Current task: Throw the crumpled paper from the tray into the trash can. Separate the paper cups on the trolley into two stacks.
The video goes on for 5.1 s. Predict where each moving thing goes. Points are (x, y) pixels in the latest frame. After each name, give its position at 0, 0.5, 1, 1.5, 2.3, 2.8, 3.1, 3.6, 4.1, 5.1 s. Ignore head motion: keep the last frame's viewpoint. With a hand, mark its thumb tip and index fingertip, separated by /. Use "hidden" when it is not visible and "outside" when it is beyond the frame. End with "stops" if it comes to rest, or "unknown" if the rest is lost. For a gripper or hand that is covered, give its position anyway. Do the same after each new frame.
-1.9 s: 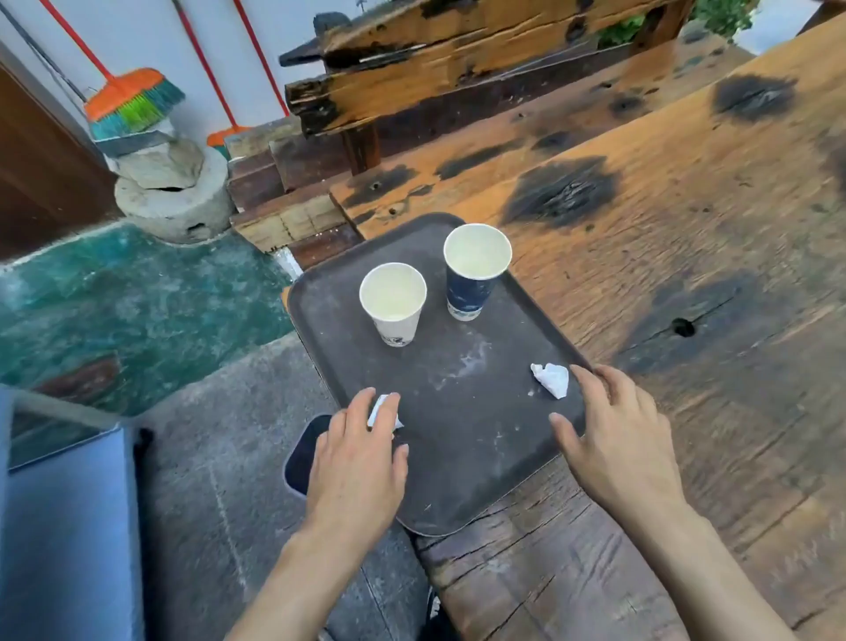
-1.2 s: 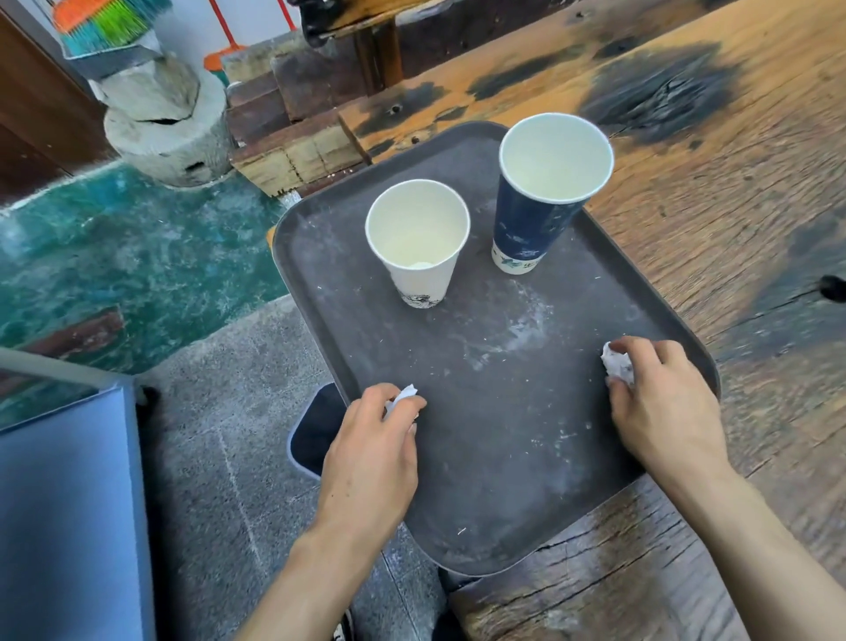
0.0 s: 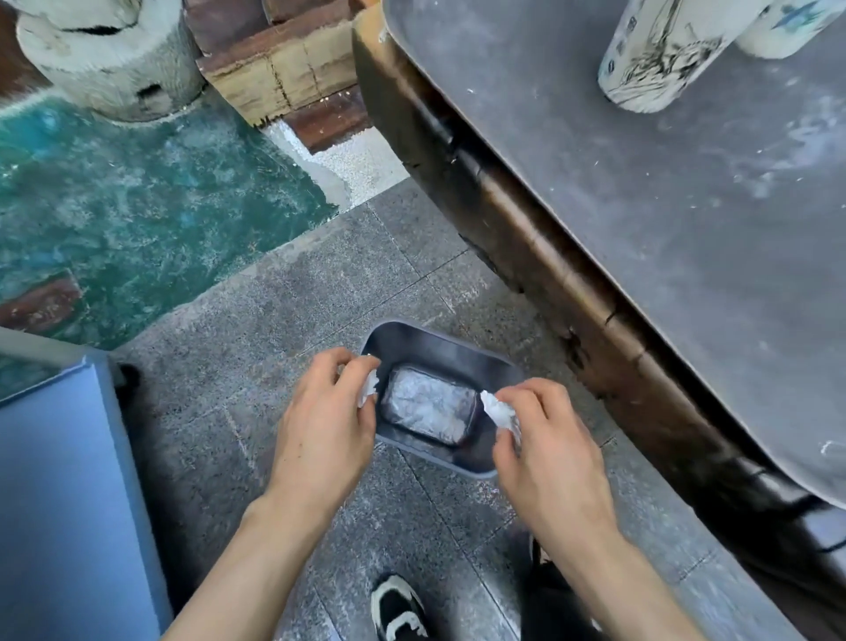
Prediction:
crumpled white paper: (368, 386) (409, 404) hidden hidden hidden hidden hidden hidden hidden hidden
crumpled white paper: (501, 414) (452, 418) hidden hidden hidden hidden hidden hidden hidden hidden
left hand: (367, 402)/(376, 364) (389, 400)/(385, 370) (239, 417)/(221, 344) unknown
right hand: (501, 436)/(499, 404) (477, 425)/(484, 390) (615, 486)/(634, 349) unknown

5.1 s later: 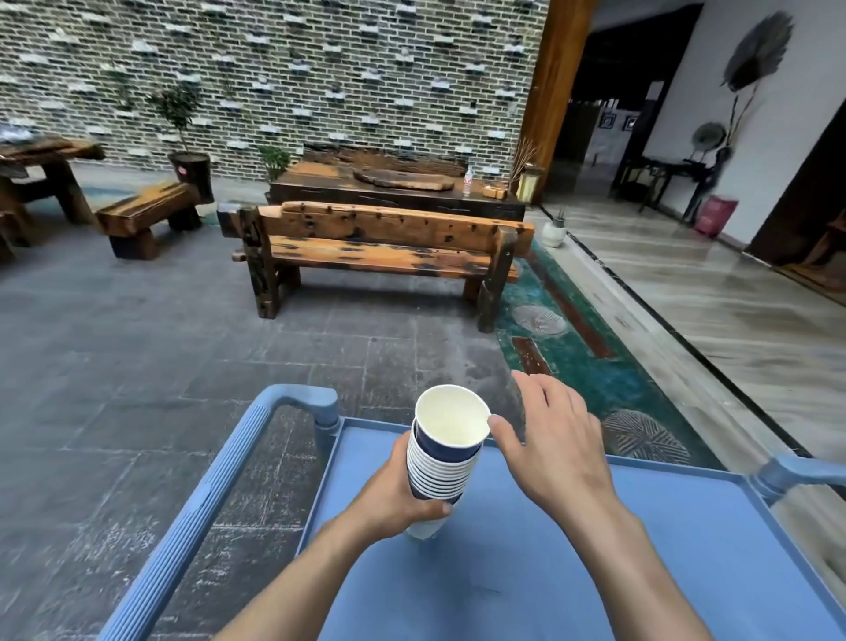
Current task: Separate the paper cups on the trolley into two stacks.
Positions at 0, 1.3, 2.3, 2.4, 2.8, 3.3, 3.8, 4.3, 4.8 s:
dark blue paper cup: (449, 427) (610, 520) (618, 556) stops
stack of white paper cups: (440, 463) (421, 505) (477, 530) (475, 535) (476, 534) (497, 514) (490, 558) stops
stack of blue paper cups: (434, 489) (398, 562) (434, 588) (428, 591) (408, 589) (358, 554) (369, 552) (417, 556) (472, 523)
white paper cup with green and blue print: (426, 525) outside outside outside outside outside outside outside outside
left hand: (450, 515)/(434, 432) (417, 609)/(403, 514) outside/(441, 531) outside/(437, 533) outside/(416, 532) (371, 620)/(355, 513) (377, 610)/(366, 511) (417, 633)/(405, 516) outside/(397, 528)
right hand: (496, 414)/(518, 369) (673, 525)/(658, 496) (490, 511)/(482, 516) (485, 527)/(478, 520) (510, 525)/(495, 512) (534, 504)/(523, 491) (514, 482)/(525, 474) (453, 531)/(436, 529) (539, 501)/(517, 487)

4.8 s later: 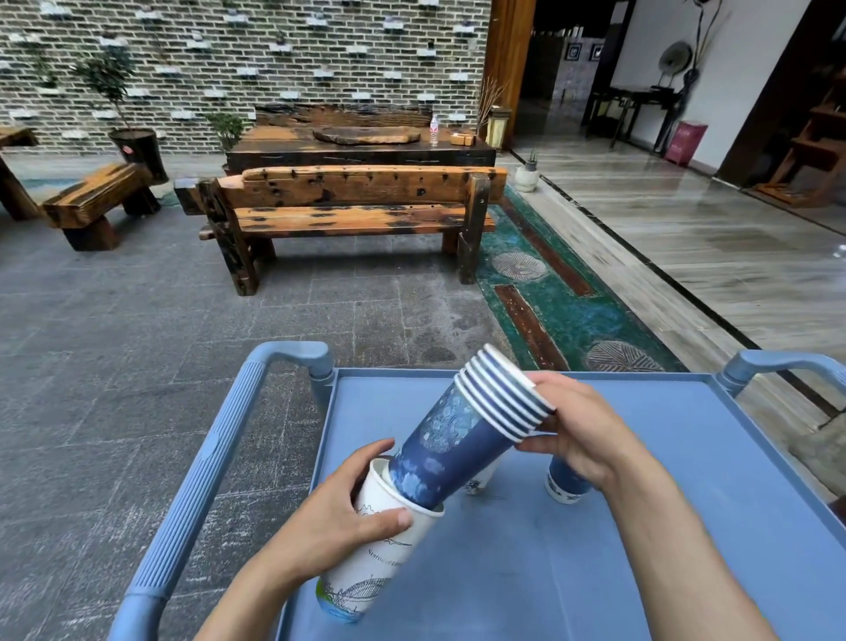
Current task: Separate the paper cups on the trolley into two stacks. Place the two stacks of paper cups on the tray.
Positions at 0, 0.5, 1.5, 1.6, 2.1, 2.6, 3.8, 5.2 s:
dark blue paper cup: (568, 478) (568, 478) (568, 478) (568, 478) (568, 478) (592, 472) outside hidden
stack of white paper cups: (481, 478) (481, 478) (481, 478) (481, 478) (481, 478) (491, 455) (559, 539) hidden
stack of blue paper cups: (465, 430) (695, 355) (609, 437) (610, 439) (615, 438) (606, 433) (841, 637) hidden
white paper cup with green and blue print: (375, 545) (446, 347) (487, 429) (488, 429) (483, 425) (484, 425) (577, 494) hidden
left hand: (412, 529)/(398, 442) (461, 360)/(423, 283) (506, 455)/(472, 392) (507, 457)/(474, 393) (497, 477)/(445, 404) (503, 472)/(464, 415) (572, 563)/(562, 467) unknown
right hand: (522, 400)/(502, 392) (792, 355)/(772, 333) (653, 420)/(637, 407) (650, 416)/(635, 411) (635, 491)/(658, 450) (586, 474)/(613, 433) outside unknown

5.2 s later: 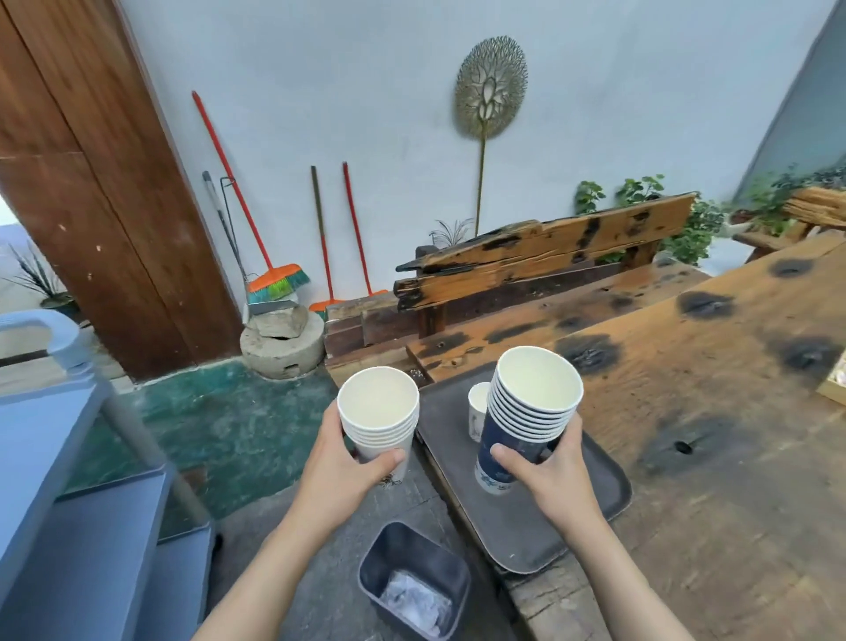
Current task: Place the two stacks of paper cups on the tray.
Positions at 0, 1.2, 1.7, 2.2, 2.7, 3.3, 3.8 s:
dark blue paper cup: (508, 451) (576, 364) (554, 344) hidden hidden hidden hidden
stack of white paper cups: (382, 437) (488, 350) (500, 357) (496, 393) (498, 401) (495, 406) (501, 400)
stack of blue paper cups: (530, 403) (602, 329) (574, 317) (547, 365) (547, 371) stops
white paper cup with green and blue print: (379, 402) (487, 334) (499, 350) (495, 387) (497, 394) (494, 399) (498, 388)
left hand: (402, 453)/(358, 390) (501, 365)/(471, 324) (514, 378)/(487, 342) (507, 414)/(484, 377) (509, 422)/(484, 385) (507, 426)/(479, 389) (492, 413)/(465, 379)
right hand: (491, 450)/(548, 394) (570, 356)/(612, 330) (548, 346)/(579, 317) (534, 393)/(556, 364) (532, 399)/(552, 370) (530, 401)/(551, 372) (570, 406)/(576, 379)

